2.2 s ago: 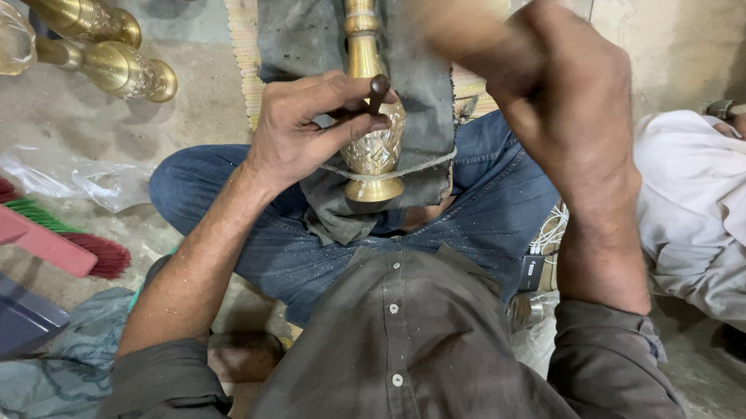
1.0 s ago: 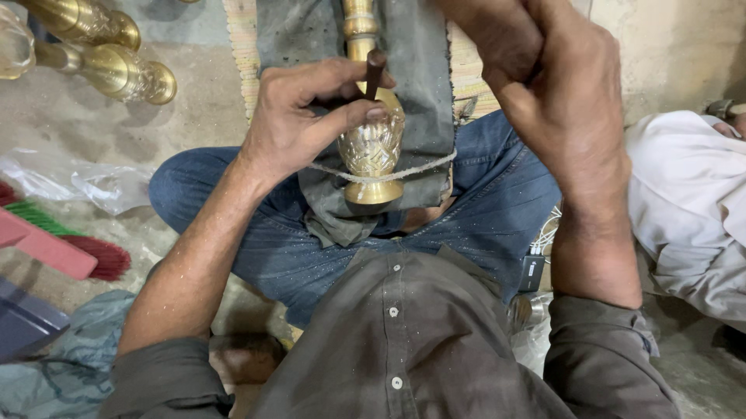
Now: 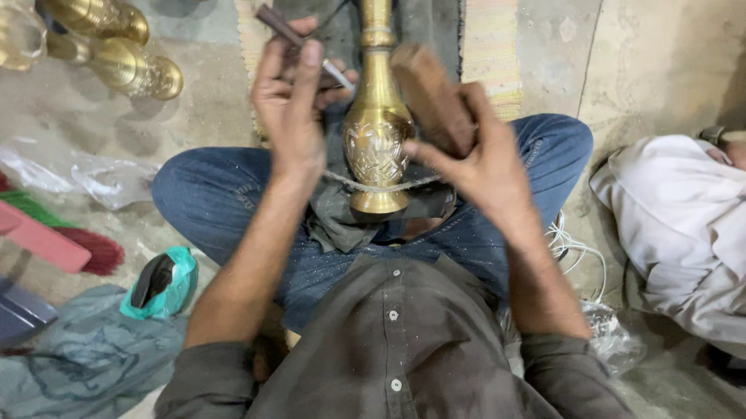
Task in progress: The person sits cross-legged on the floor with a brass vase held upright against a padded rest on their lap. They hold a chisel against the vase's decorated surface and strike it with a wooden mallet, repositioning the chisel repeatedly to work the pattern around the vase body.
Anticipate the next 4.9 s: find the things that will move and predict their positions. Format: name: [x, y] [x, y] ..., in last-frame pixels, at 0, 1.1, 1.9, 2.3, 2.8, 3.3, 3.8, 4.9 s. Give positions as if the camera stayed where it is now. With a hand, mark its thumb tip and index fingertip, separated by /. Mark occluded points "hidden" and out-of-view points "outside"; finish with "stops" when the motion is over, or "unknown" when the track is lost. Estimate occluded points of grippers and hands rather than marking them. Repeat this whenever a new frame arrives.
dark metal chisel: [305, 48] [404, 64] [408, 66] [409, 66] [382, 120] [382, 135] [385, 126] [392, 115]
wooden mallet stick: [436, 102] [479, 26] [506, 28] [505, 33] [495, 65] [533, 74] [526, 73] [527, 67]
engraved brass vase: [378, 126] [422, 155] stops
left hand: [315, 50]/[313, 22] [418, 97]/[406, 66] [418, 97]/[407, 65] [417, 98]/[402, 63] [402, 139]/[384, 110] [400, 142]/[386, 115] [400, 141]/[384, 114] [404, 137]/[388, 108]
right hand: [410, 146]/[443, 103] [485, 50]/[500, 9] [503, 42]/[523, 3] [515, 50]/[527, 22] [494, 79]/[500, 46] [544, 84]/[549, 69] [549, 79]/[554, 72] [541, 84]/[541, 54]

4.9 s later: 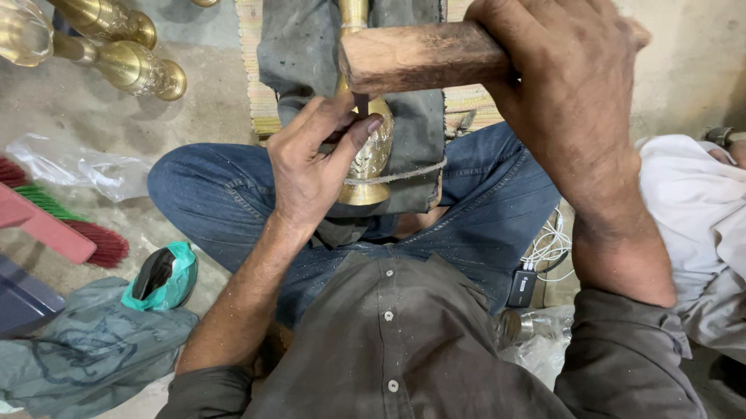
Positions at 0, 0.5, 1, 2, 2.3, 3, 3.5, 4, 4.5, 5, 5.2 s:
dark metal chisel: [361, 104] [361, 116] [354, 104] [362, 102] [362, 97] [361, 111] [358, 113] [342, 100] [364, 95] stops
wooden mallet stick: [484, 52] [486, 60] [478, 49] [480, 54] [475, 42] [474, 59] [481, 59] [481, 49] [476, 31] [468, 31] [466, 30]
right hand: [501, 70]/[493, 38] [497, 63]/[497, 39] [512, 71]/[509, 53] [503, 72]/[501, 44] [492, 57]/[497, 27] [490, 60]/[492, 32] [485, 64]/[488, 35] [494, 62]/[497, 31] [489, 57]/[486, 5] [489, 55]/[488, 31] [485, 58]/[485, 22]

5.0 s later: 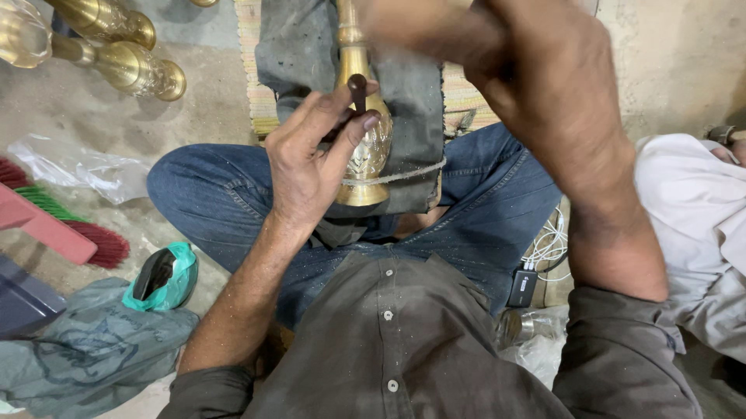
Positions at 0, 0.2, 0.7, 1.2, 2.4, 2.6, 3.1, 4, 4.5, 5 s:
dark metal chisel: [358, 95] [361, 97] [362, 116] [357, 105] [360, 90] [360, 101] [358, 94] [355, 103] [354, 100] [366, 82]
wooden mallet stick: [466, 31] [465, 30] [478, 58] [472, 52] [472, 29] [480, 47] [467, 27] [476, 54] [480, 51] [475, 25]
left hand: [372, 122]/[360, 94] [372, 122]/[359, 92] [373, 126]/[361, 102] [370, 125]/[352, 94] [375, 119]/[361, 82] [373, 118]/[359, 90] [371, 121]/[356, 88] [368, 121]/[354, 87] [370, 118]/[354, 85] [377, 110]/[368, 74]
right hand: [488, 55]/[487, 32] [484, 58]/[484, 22] [478, 68]/[487, 41] [486, 61]/[486, 26] [490, 56]/[491, 11] [485, 57]/[484, 15] [481, 53]/[483, 22] [477, 57]/[481, 30] [484, 57]/[488, 25] [491, 49]/outside

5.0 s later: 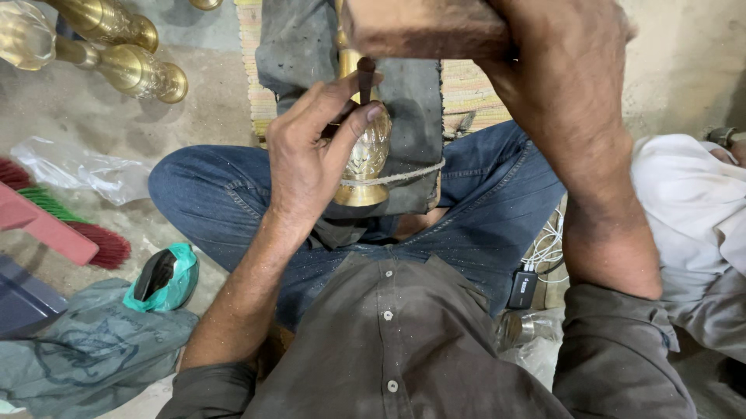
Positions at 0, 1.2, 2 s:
right hand: [489, 51]/outside [483, 53]/[479, 16] [477, 49]/[482, 14]

